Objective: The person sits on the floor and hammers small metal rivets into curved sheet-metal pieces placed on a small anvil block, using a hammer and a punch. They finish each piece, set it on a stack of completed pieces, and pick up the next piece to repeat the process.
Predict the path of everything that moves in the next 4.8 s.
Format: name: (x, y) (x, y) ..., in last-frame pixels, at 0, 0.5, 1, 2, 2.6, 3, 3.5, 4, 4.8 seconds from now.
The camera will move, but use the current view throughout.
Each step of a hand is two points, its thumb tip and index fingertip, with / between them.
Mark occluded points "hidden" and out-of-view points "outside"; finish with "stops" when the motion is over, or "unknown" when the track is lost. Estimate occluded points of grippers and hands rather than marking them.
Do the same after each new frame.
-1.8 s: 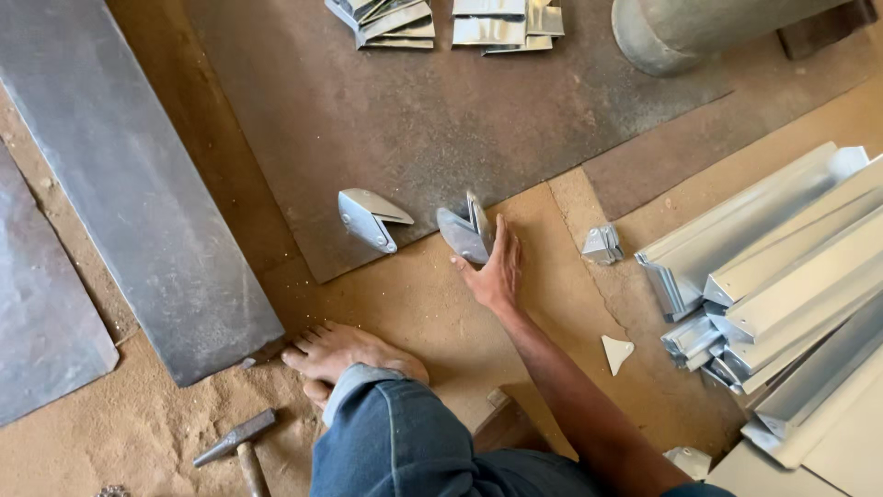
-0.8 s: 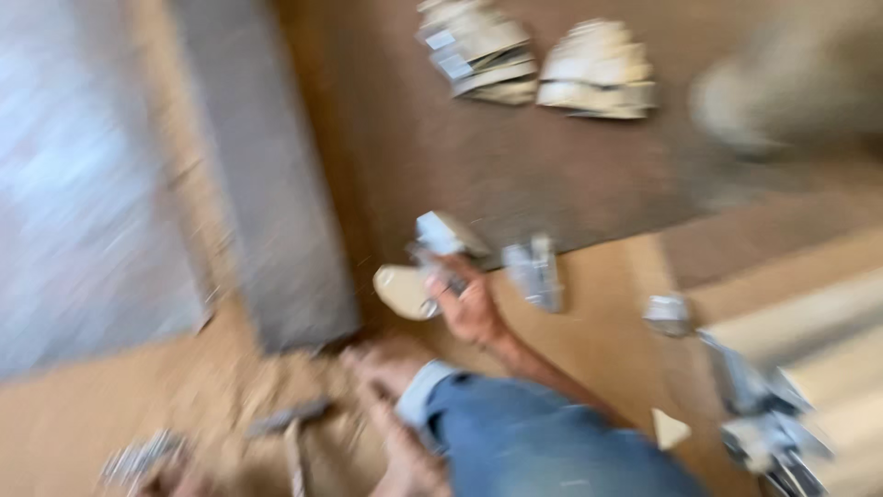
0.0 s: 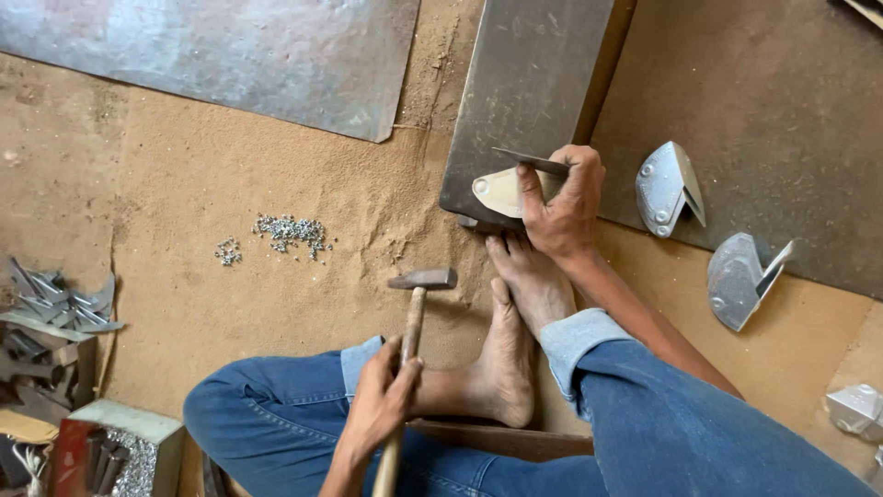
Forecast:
wooden-handled hammer: (410, 345) (442, 264) (434, 264) (398, 364) (398, 364) (398, 364) (398, 364) (445, 328) (409, 323)
folded sheet-metal corner piece: (515, 185) (506, 187) (503, 187) (505, 192) (519, 181) (540, 175) (532, 183) (508, 180) (514, 189)
left hand: (420, 357)/(415, 335) (436, 312)/(418, 308) (432, 316)/(415, 311) (321, 267)/(314, 263) (372, 252)/(366, 250) (482, 196)/(476, 188) (447, 291)/(423, 258) (430, 376)/(418, 355) (408, 366)/(395, 356)
right hand: (520, 168)/(557, 162) (513, 171)/(545, 164) (513, 172)/(543, 163) (550, 190)/(533, 170) (545, 183)/(547, 163) (575, 179)/(584, 146) (566, 185)/(572, 149) (529, 190)/(541, 156) (549, 195)/(555, 165)

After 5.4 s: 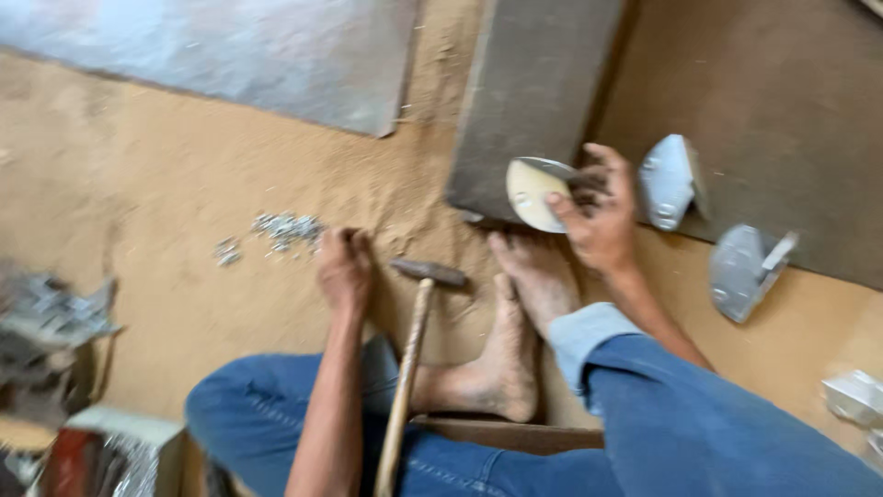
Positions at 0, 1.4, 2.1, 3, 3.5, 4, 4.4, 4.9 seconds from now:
wooden-handled hammer: (411, 352) (462, 274) (417, 337) (458, 316) (458, 316) (406, 337) (460, 332) (429, 353)
folded sheet-metal corner piece: (542, 191) (512, 188) (691, 136) (676, 176) stops
folded sheet-metal corner piece: (748, 272) (748, 272) (748, 272) (755, 276) (671, 226) (524, 190) (516, 190) (515, 192)
left hand: (356, 235)/(355, 233) (453, 323)/(434, 313) (405, 362)/(393, 358) (296, 254)/(289, 257) (431, 224)/(429, 209) (421, 351)/(402, 319) (451, 336)/(433, 314) (434, 319)/(427, 300)
right hand: (551, 197)/(590, 152) (523, 177)/(529, 171) (687, 171)/(685, 149) (735, 300)/(808, 302) (682, 218)/(692, 194) (542, 170)/(555, 170) (538, 172)/(546, 169) (538, 178)/(544, 169)

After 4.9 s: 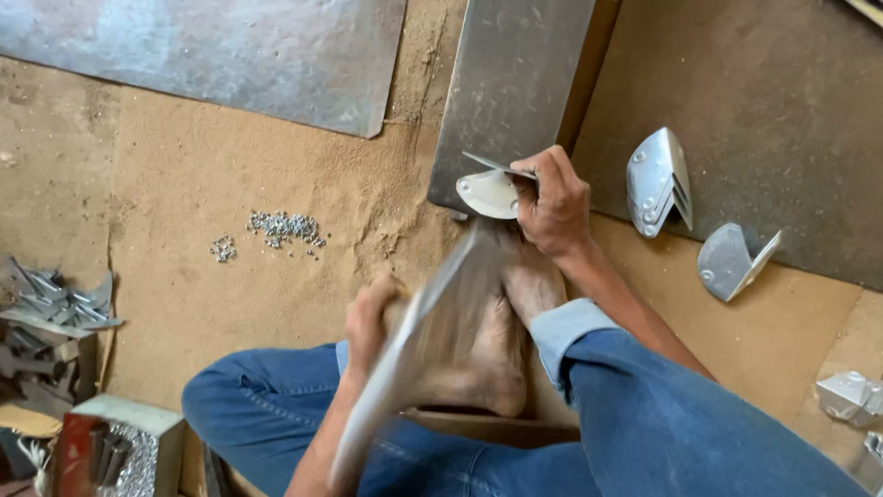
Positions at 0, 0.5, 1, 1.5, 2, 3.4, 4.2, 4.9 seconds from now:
wooden-handled hammer: (407, 338) (394, 348) (394, 348) (394, 348) (394, 348) (382, 357) (389, 298) (438, 321)
folded sheet-metal corner piece: (494, 188) (490, 194) (491, 193) (532, 167) (510, 175) (531, 190) (552, 183) (504, 182)
left hand: (414, 308)/(408, 290) (343, 285)/(327, 281) (313, 259)/(306, 258) (410, 230)/(395, 210) (425, 307)/(405, 272) (375, 338)/(364, 336) (480, 195)/(472, 187) (430, 359)/(419, 333)
right hand: (518, 174)/(522, 166) (521, 207)/(522, 170) (521, 198)/(515, 178) (557, 177)/(564, 153) (540, 180)/(545, 150) (537, 199)/(560, 171) (561, 175)/(568, 166) (518, 173)/(522, 168)

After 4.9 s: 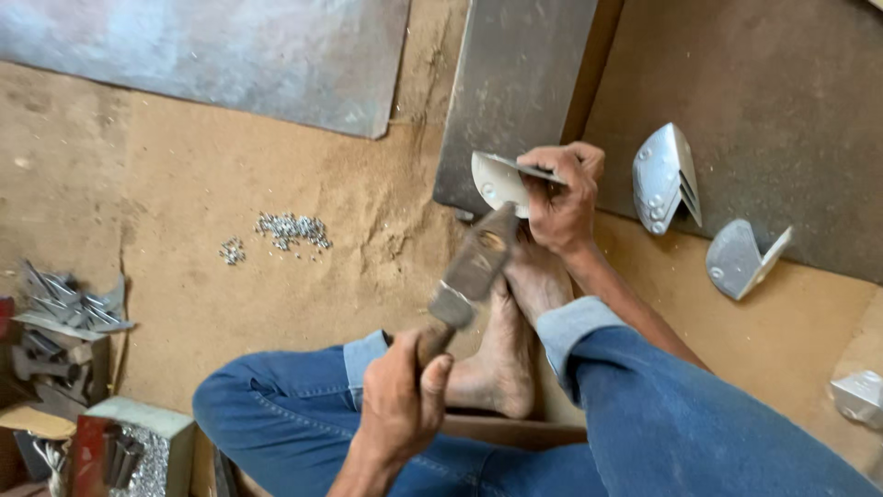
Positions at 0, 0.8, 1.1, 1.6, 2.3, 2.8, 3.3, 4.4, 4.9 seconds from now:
wooden-handled hammer: (444, 320) (400, 309) (407, 335) (407, 335) (407, 335) (407, 335) (399, 318) (427, 266) (406, 345)
folded sheet-metal corner piece: (509, 181) (603, 143) (659, 173) (663, 163) stops
folded sheet-metal corner piece: (744, 258) (744, 258) (744, 258) (720, 255) (729, 286) (772, 271) (515, 186) (493, 193) (503, 189)
left hand: (437, 359)/(426, 332) (405, 338)/(397, 334) (351, 304)/(341, 297) (309, 229)/(299, 235) (304, 242)/(298, 246) (383, 245)/(376, 238) (424, 318)/(399, 283) (416, 313)/(399, 308) (329, 270)/(323, 266)
right hand: (523, 171)/(527, 166) (620, 165)/(619, 146) (704, 198)/(702, 165) (685, 261)/(778, 256) (743, 311)/(806, 310) (748, 276)/(781, 237) (519, 167)/(555, 159) (498, 171)/(528, 162) (546, 185)/(532, 161)

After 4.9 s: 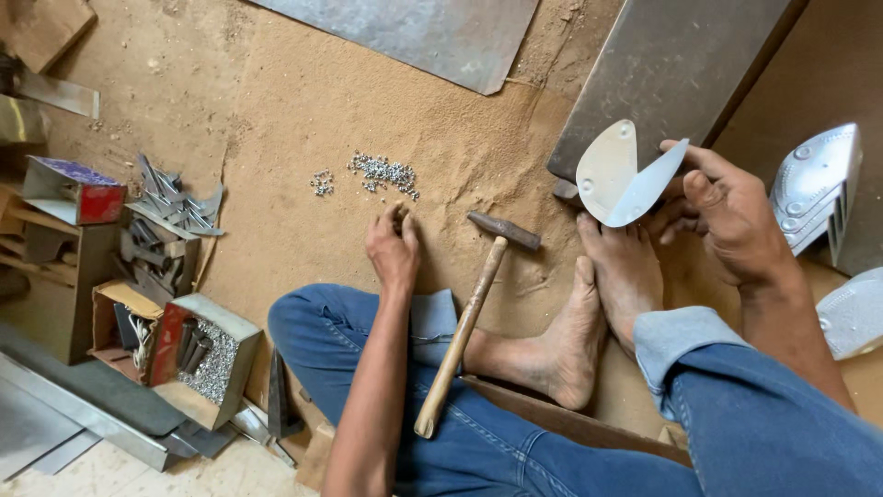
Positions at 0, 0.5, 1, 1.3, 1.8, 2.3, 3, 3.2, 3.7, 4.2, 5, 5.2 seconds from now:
wooden-handled hammer: (468, 315) (468, 315) (472, 304) (517, 295) (509, 354) (493, 263) (493, 263) (493, 263) (536, 315) (497, 300) (495, 293) (495, 293)
folded sheet-metal corner piece: (625, 175) (695, 149) (628, 162) (633, 154) (628, 160) (649, 190) (693, 168) (650, 170) (617, 156) (614, 163) (811, 166) (811, 166)
left hand: (408, 224)/(403, 219) (534, 195)/(532, 184) (485, 317)/(477, 284) (508, 335)/(499, 310) (523, 290)/(500, 270) (428, 270)/(421, 263) (599, 188)/(586, 169) (520, 273)/(504, 231) (533, 315)/(515, 288) (502, 287)/(492, 272) unknown
right hand: (688, 179)/(668, 150) (748, 170)/(745, 146) (677, 168)/(679, 138) (674, 156)/(683, 134) (664, 157)/(678, 137) (672, 191)/(701, 166) (718, 163)/(735, 158) (682, 158)/(693, 156) (649, 152)/(660, 142) (646, 155)/(654, 148) (796, 313)/outside (793, 311)/outside

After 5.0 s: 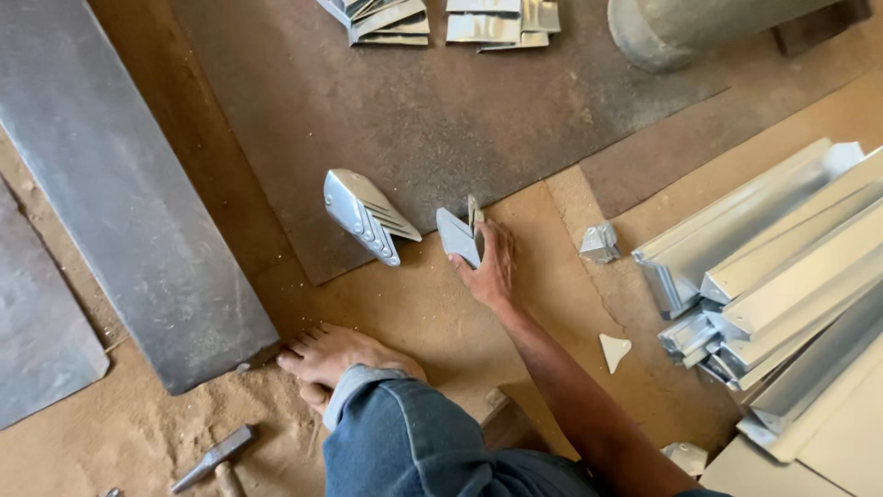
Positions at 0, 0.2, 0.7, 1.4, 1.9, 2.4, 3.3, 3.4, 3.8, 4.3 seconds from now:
wooden-handled hammer: (228, 478) (228, 478) (228, 478) (228, 478) (270, 475) (249, 478) outside stops
folded sheet-metal corner piece: (462, 233) (460, 232) (414, 256) (233, 302) (222, 322) (224, 322) (207, 317) (210, 317) (222, 304) (223, 293)
right hand: (449, 257)/(482, 213) (449, 257)/(486, 213) (421, 256)/(401, 219) (232, 285)/(256, 272) (225, 300)/(242, 291) (227, 301)/(238, 290) (235, 317)/(238, 283) (238, 298)/(239, 290) (253, 289)/(246, 272) (252, 279)/(247, 247)

